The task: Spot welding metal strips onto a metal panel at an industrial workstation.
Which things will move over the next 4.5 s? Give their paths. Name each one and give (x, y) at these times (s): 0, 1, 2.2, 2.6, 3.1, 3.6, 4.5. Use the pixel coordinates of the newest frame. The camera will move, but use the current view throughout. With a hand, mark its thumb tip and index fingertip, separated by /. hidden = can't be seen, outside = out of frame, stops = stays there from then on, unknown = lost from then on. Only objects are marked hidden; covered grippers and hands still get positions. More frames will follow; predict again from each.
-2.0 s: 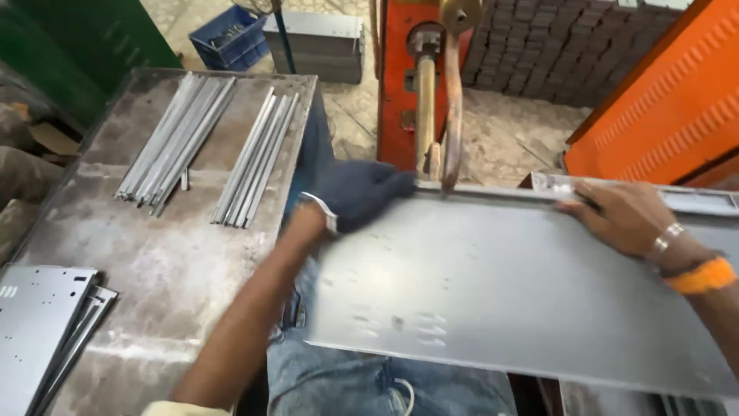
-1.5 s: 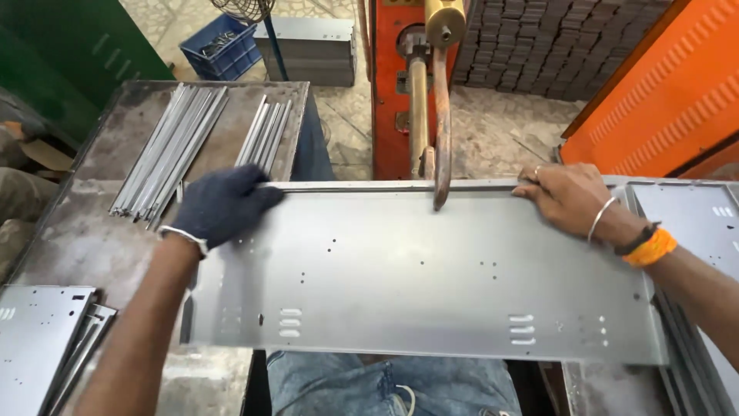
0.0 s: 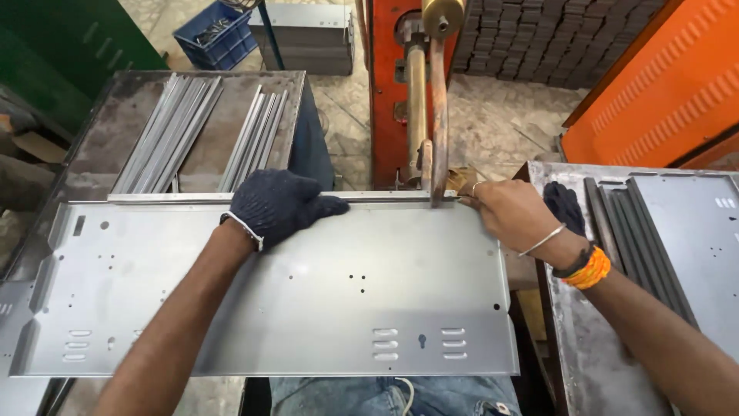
grey vented metal panel: (271, 289) (374, 363) outside (140, 346) stops
grey vented metal panel: (699, 266) (699, 266) (699, 266) (699, 266) (699, 266) (699, 266) (685, 205)
long thin metal bar: (300, 198) (397, 289) (368, 277) (326, 310) (548, 310) (657, 323) outside
left hand: (342, 209)/(304, 212) (436, 304)/(408, 289) (87, 369)/(88, 362) (223, 327)/(217, 300) (537, 315)/(532, 305) (571, 336)/(567, 338) (605, 229)/(604, 211)
right hand: (476, 203)/(480, 203) (459, 318)/(457, 277) (410, 301)/(414, 293) (366, 326)/(372, 319) (551, 323)/(556, 312) (651, 308)/(668, 308) outside

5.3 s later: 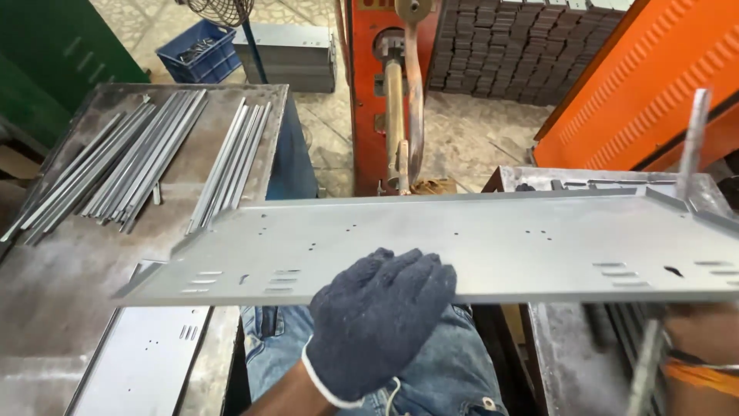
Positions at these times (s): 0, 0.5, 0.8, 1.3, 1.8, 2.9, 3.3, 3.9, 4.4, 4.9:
grey vented metal panel: (427, 248) (393, 196) (397, 202) (412, 200) (426, 180) (424, 193) (418, 196) (422, 203) (415, 208) (414, 201)
long thin metal bar: (670, 260) (549, 204) (479, 171) (445, 132) (451, 137) (450, 139) (434, 127) (425, 129) (408, 136) (419, 130)
narrow silver metal strip: hidden hidden hidden hidden hidden (210, 162) (236, 199) (232, 234) (393, 150) (396, 139)
left hand: (435, 299)/(445, 271) (407, 262)/(415, 239) (407, 262)/(415, 237) (384, 273)/(386, 254) (225, 223)/(221, 220) (214, 228)/(215, 232) (210, 282)/(221, 285) (58, 312)/(67, 298) (306, 154)/(285, 147) (257, 144)/(256, 138)

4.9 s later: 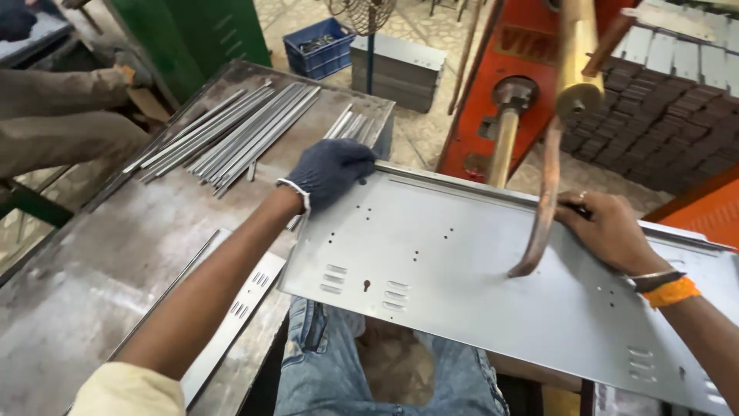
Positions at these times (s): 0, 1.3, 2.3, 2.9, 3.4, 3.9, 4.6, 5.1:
grey vented metal panel: (508, 272) (508, 278) (510, 303) (519, 369) (535, 372) (582, 393) (648, 415) outside
long thin metal bar: (543, 202) (539, 201) (520, 219) (529, 270) (557, 276) (612, 303) (676, 320) (675, 333)
narrow silver metal strip: (508, 200) (507, 202) (502, 218) (518, 273) (539, 275) (595, 303) (651, 317) (658, 332)
left hand: (371, 169)/(370, 161) (384, 173)/(378, 171) (367, 191)/(369, 186) (366, 230)/(368, 222) (384, 231)/(386, 222) (427, 246)/(425, 240) (493, 266)/(486, 255) (508, 244)/(502, 243)
right hand: (559, 213)/(556, 203) (538, 210)/(553, 208) (661, 254)/(679, 269) (682, 318)/(708, 330) (597, 291)/(607, 291) (627, 314)/(640, 318) (687, 333)/(717, 333) (693, 346)/(721, 357)

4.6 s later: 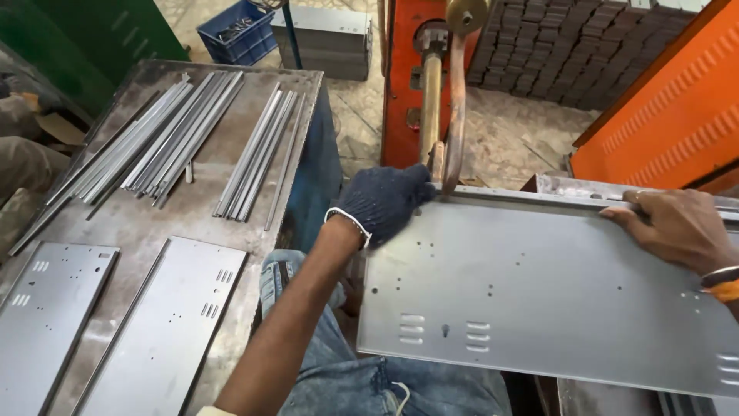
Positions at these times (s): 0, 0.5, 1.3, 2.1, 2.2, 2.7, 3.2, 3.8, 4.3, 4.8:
grey vented metal panel: (577, 289) (583, 297) (408, 283) (376, 285) (354, 271) (283, 274) (312, 359) (392, 386) (341, 389) (120, 390)
long thin metal bar: (589, 202) (590, 214) (397, 188) (386, 197) (363, 182) (303, 191) (313, 231) (415, 293) (467, 297) (405, 282)
narrow silver metal strip: (572, 207) (579, 218) (396, 193) (367, 187) (363, 187) (302, 197) (312, 236) (409, 298) hidden hidden
left hand: (427, 193)/(419, 185) (433, 169)/(431, 170) (349, 193)/(336, 167) (429, 207)/(398, 206) (415, 200)/(382, 200) (346, 204)/(307, 211) (359, 239)/(323, 241) (407, 318)/(400, 289) (374, 303)/(376, 286) (116, 314)/(121, 304)
right hand: (604, 214)/(629, 208) (612, 224)/(635, 228) (482, 194)/(502, 203) (473, 205)/(482, 201) (481, 196)/(479, 186) (496, 200)/(490, 199) (494, 218)/(489, 212) (468, 308)/(478, 290) (483, 312)/(485, 294) (437, 304)/(442, 294)

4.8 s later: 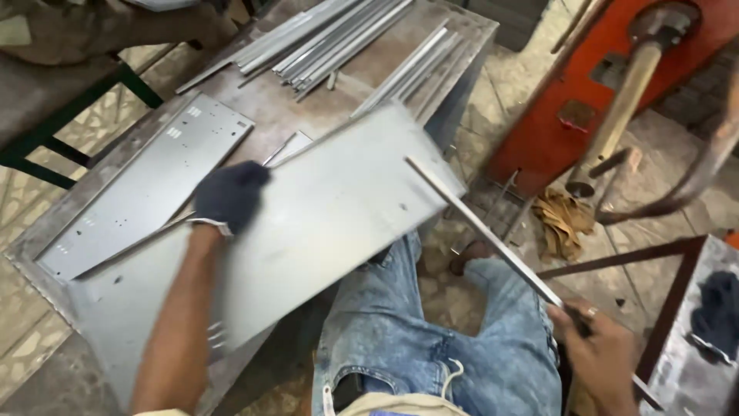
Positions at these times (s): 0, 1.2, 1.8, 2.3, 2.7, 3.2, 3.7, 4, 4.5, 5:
grey vented metal panel: (271, 248) hidden (280, 201) stops
grey vented metal panel: outside outside outside hidden outside (729, 246) (671, 196) (679, 196) (653, 188) (630, 149)
long thin metal bar: (525, 275) outside outside outside outside outside outside (687, 179) (704, 142) (717, 145)
left hand: (264, 182)/(268, 176) (714, 412)/(701, 415) outside outside (725, 362)/outside (630, 268)/(667, 253) (606, 259)/(629, 239) (609, 264)/(629, 241) (600, 253)/(619, 231) (415, 142)/(412, 135)
right hand: (556, 314)/(563, 306) outside outside outside outside outside outside (668, 175)/(665, 163) (682, 147)/(684, 139) (735, 158)/(732, 160)

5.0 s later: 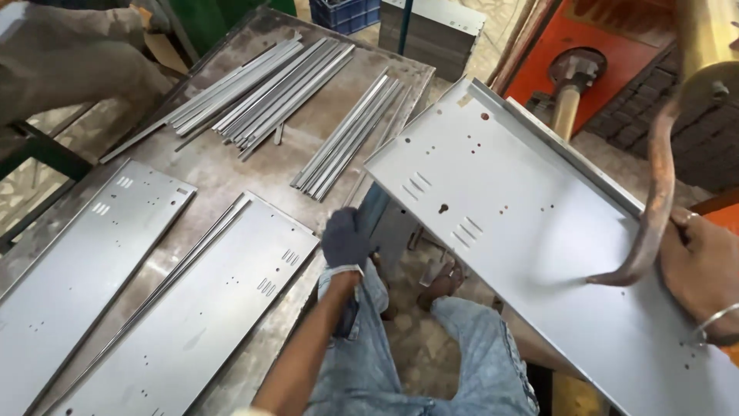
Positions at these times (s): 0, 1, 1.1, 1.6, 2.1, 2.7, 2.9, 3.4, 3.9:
grey vented metal panel: (566, 248) (554, 248) (559, 254) (573, 278) (577, 285) (594, 290) (586, 294) (583, 290) (578, 290)
long thin metal bar: (641, 208) (625, 199) (633, 204) (640, 214) (623, 209) (642, 217) (629, 212) (631, 208) (620, 212)
narrow silver metal strip: hidden (351, 139) (353, 142) (333, 134) (382, 205) (583, 202) (574, 201) (570, 197) (574, 203)
left hand: (361, 218)/(357, 211) (323, 215)/(310, 211) (319, 217)/(312, 219) (227, 237)/(239, 230) (213, 188)/(227, 177) (461, 152)/(464, 142) (444, 142)/(447, 124) (431, 142)/(441, 123) (439, 154)/(438, 154)
right hand: (659, 221)/(657, 221) (648, 221)/(651, 212) (651, 222)/(654, 209) (626, 217)/(619, 207) (610, 205)/(599, 201) (620, 223)/(607, 202) (625, 218)/(614, 205) (613, 217)/(612, 196) (649, 230)/(645, 212)

